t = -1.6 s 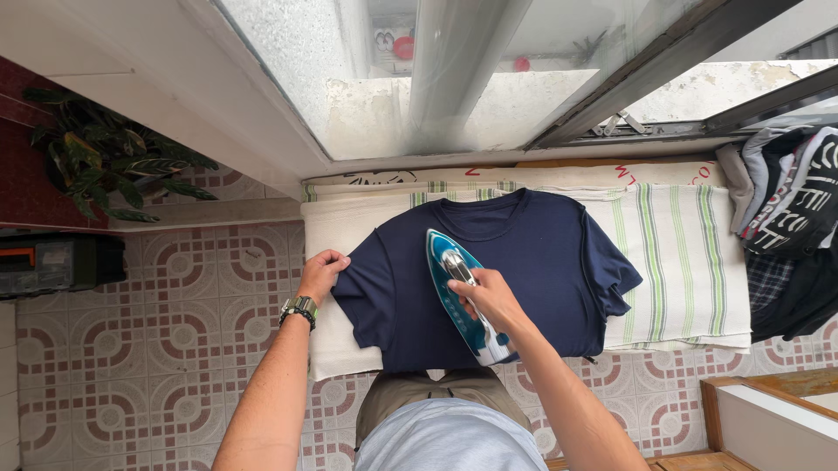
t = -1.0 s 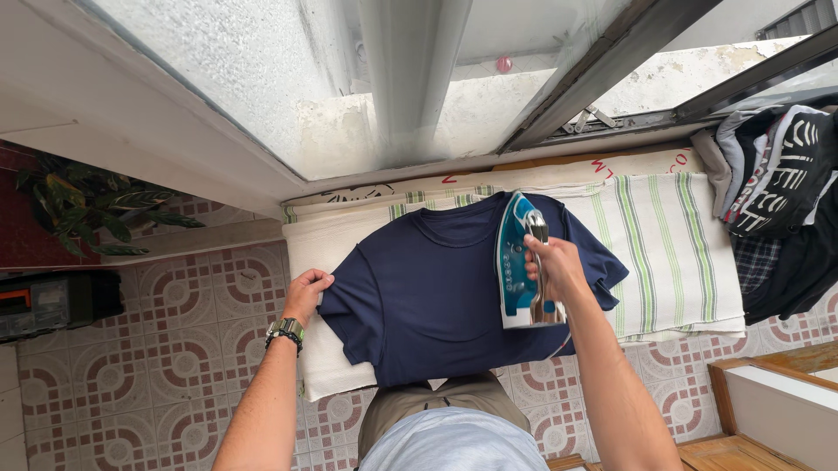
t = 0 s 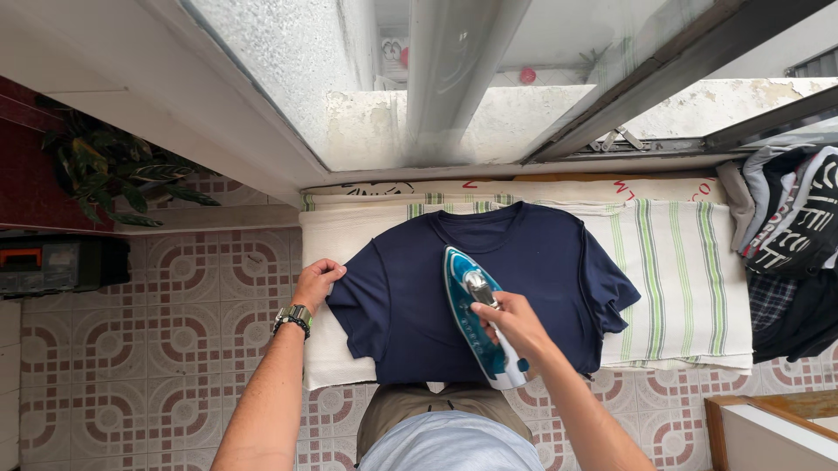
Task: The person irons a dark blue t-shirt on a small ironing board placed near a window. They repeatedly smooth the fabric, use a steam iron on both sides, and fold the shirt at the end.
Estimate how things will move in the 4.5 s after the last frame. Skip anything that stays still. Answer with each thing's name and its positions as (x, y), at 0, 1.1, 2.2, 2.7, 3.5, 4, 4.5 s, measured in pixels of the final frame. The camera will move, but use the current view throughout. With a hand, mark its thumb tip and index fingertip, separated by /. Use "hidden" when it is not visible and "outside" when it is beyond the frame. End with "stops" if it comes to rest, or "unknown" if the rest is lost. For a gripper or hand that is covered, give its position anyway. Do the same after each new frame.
dark blue t-shirt: (479, 290) (467, 293) (493, 298) (488, 293) (498, 295) (505, 295) (493, 324)
teal and white steam iron: (482, 314) (709, 312) (771, 274) stops
left hand: (344, 269)/(342, 273) (352, 262)/(346, 262) (418, 235)/(406, 213) (486, 223)/(476, 199) (574, 224)/(580, 223) (574, 228)/(592, 215) (571, 236)/(585, 225)
right hand: (474, 306)/(483, 318) (706, 353)/(710, 340) (688, 359)/(690, 353) (586, 365)/(599, 359) (591, 367)/(596, 362) (597, 370)/(599, 364) (572, 410)/(563, 391)

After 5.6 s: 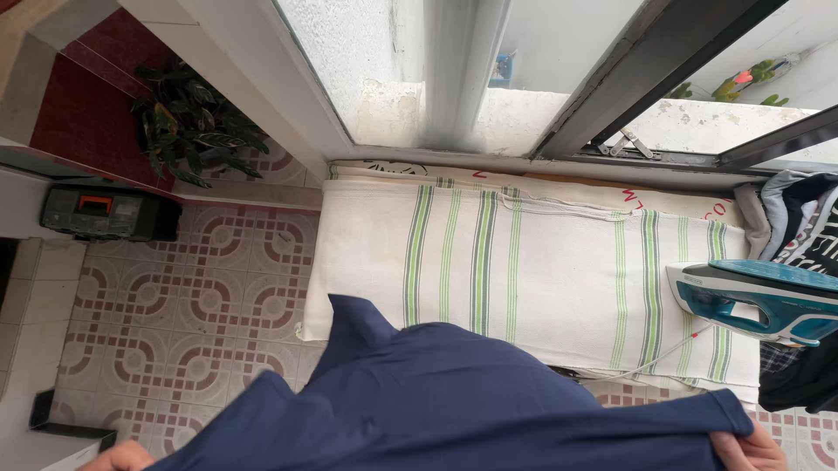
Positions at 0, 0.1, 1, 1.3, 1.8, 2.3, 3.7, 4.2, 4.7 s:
dark blue t-shirt: (439, 406) (468, 410) (457, 263) (452, 265) (458, 295) (455, 272) (443, 281) (442, 267) (443, 266)
right hand: (710, 416)/(710, 397) (736, 421)/(734, 406) (612, 284)/(615, 301) (566, 347)/(579, 352) (597, 382)/(594, 386) (604, 279)/(609, 278) (422, 225)/(419, 220) (373, 184)/(373, 170) (489, 250)/(500, 223)

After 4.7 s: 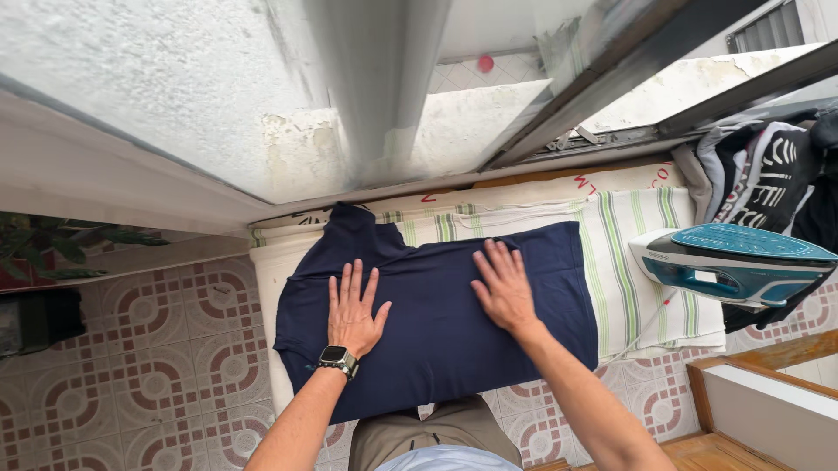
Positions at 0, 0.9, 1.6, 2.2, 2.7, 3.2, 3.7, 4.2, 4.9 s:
dark blue t-shirt: (432, 317) (441, 311) (441, 307) (450, 318) (450, 318) (450, 318) (450, 318) (446, 326) (439, 317)
teal and white steam iron: (731, 264) (731, 264) (731, 264) (731, 264) (731, 264) (731, 264) (678, 252) (481, 318) (465, 299)
left hand: (389, 302)/(376, 267) (403, 234)/(398, 225) (392, 231)/(387, 225) (393, 335)/(365, 307) (355, 322)/(323, 300) (393, 397)/(368, 370) (389, 403)/(373, 378) (378, 251)/(382, 232) (369, 223)/(370, 216)
right hand: (474, 283)/(478, 253) (487, 284)/(486, 256) (539, 244)/(563, 219) (497, 299)/(506, 266) (554, 290)/(571, 269) (700, 291)/(738, 288) (699, 262)/(706, 267) (458, 333)/(477, 320) (443, 282)/(465, 284)

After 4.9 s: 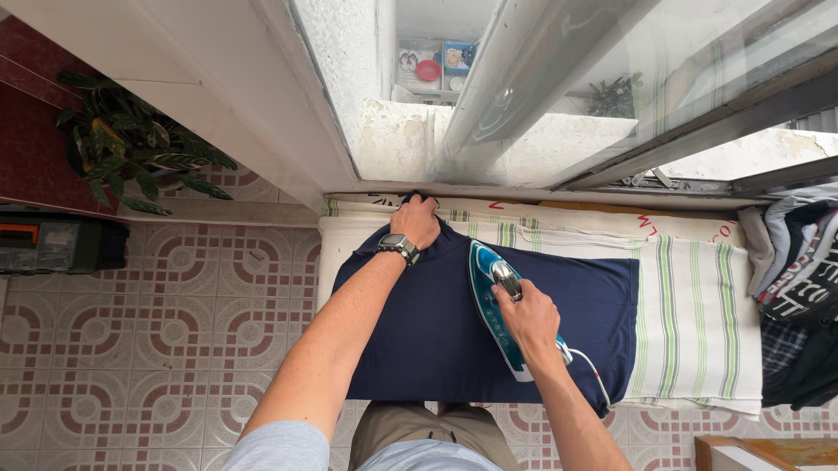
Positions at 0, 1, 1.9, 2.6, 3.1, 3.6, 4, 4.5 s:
dark blue t-shirt: (471, 321) (488, 316) (461, 314) (513, 311) (505, 309) (477, 319) stops
teal and white steam iron: (511, 307) (414, 295) (542, 316) (604, 351) (631, 342) (654, 309) (660, 330) (631, 302)
left hand: (431, 214)/(432, 208) (423, 208)/(429, 204) (424, 202)/(425, 198) (579, 234)/(572, 231) (643, 250)/(641, 247) (663, 230)/(656, 229) (511, 268)/(508, 250) (456, 350)/(441, 290)
right hand: (496, 286)/(514, 294) (364, 292)/(383, 285) (538, 291)/(550, 305) (610, 336)/(608, 345) (626, 329)/(613, 339) (648, 288)/(643, 305) (652, 313)/(650, 330) (619, 309)/(622, 286)

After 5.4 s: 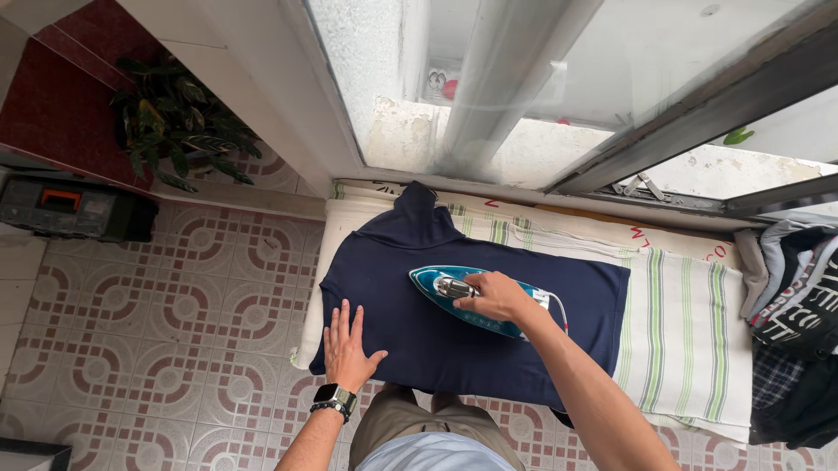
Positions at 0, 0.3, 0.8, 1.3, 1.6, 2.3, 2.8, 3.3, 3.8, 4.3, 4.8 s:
dark blue t-shirt: (465, 317) (465, 317) (465, 317) (465, 317) (470, 304) (450, 299) (444, 295) (475, 305) stops
teal and white steam iron: (478, 298) (472, 286) (504, 304) (386, 278) (376, 295) (569, 357) (611, 363) (602, 325) (615, 335) (529, 293) (513, 284)
left hand: (384, 353)/(359, 303) (379, 352)/(354, 303) (374, 350)/(352, 302) (352, 337)/(348, 307) (327, 343)/(305, 331) (315, 346)/(307, 331) (316, 342)/(300, 325) (440, 332)/(443, 293) (449, 319)/(447, 274) (440, 289)/(444, 234) (437, 286)/(443, 229)
right hand: (457, 302)/(468, 291) (457, 281)/(467, 277) (493, 286)/(505, 301) (358, 270)/(375, 272) (344, 284)/(362, 288) (573, 335)/(569, 349) (619, 342)/(615, 356) (605, 297)/(604, 313) (615, 310)/(614, 326) (523, 272)/(527, 285) (506, 266)/(515, 281)

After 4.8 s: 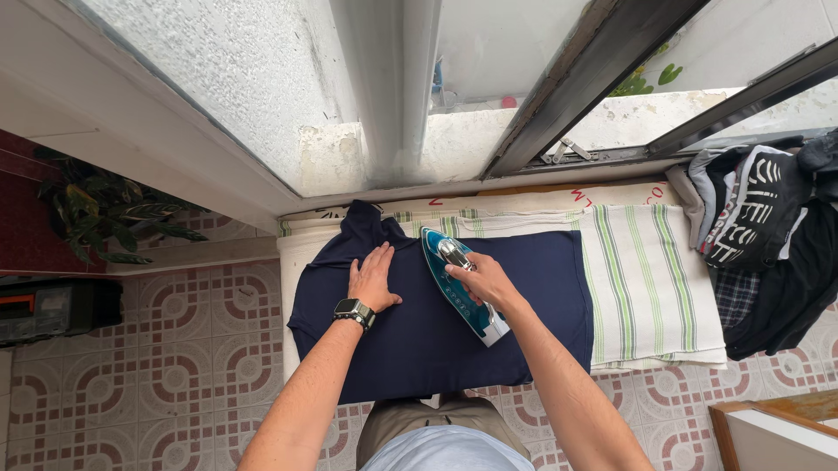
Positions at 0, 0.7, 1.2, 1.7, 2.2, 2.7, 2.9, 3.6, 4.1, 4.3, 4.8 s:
teal and white steam iron: (462, 284) (464, 297) (527, 290) (566, 295) (391, 337) (342, 327) (380, 336) (584, 308) (668, 287) (706, 257) (690, 268)
left hand: (399, 303)/(391, 246) (376, 278)/(378, 247) (396, 313)/(399, 260) (382, 313)/(371, 272) (314, 404)/(286, 402) (314, 405)/(310, 410) (311, 403)/(307, 407) (309, 387)/(297, 394) (321, 392)/(299, 390) (329, 394)/(298, 386) (328, 410)/(299, 400)
right hand: (451, 269)/(464, 280) (451, 279)/(463, 291) (525, 268)/(528, 282) (567, 275)/(572, 289) (368, 333)/(386, 332) (306, 327)/(325, 321) (349, 328)/(369, 321) (583, 282)/(585, 296) (676, 312)/(681, 300) (703, 295)/(722, 283) (673, 304)/(694, 288)

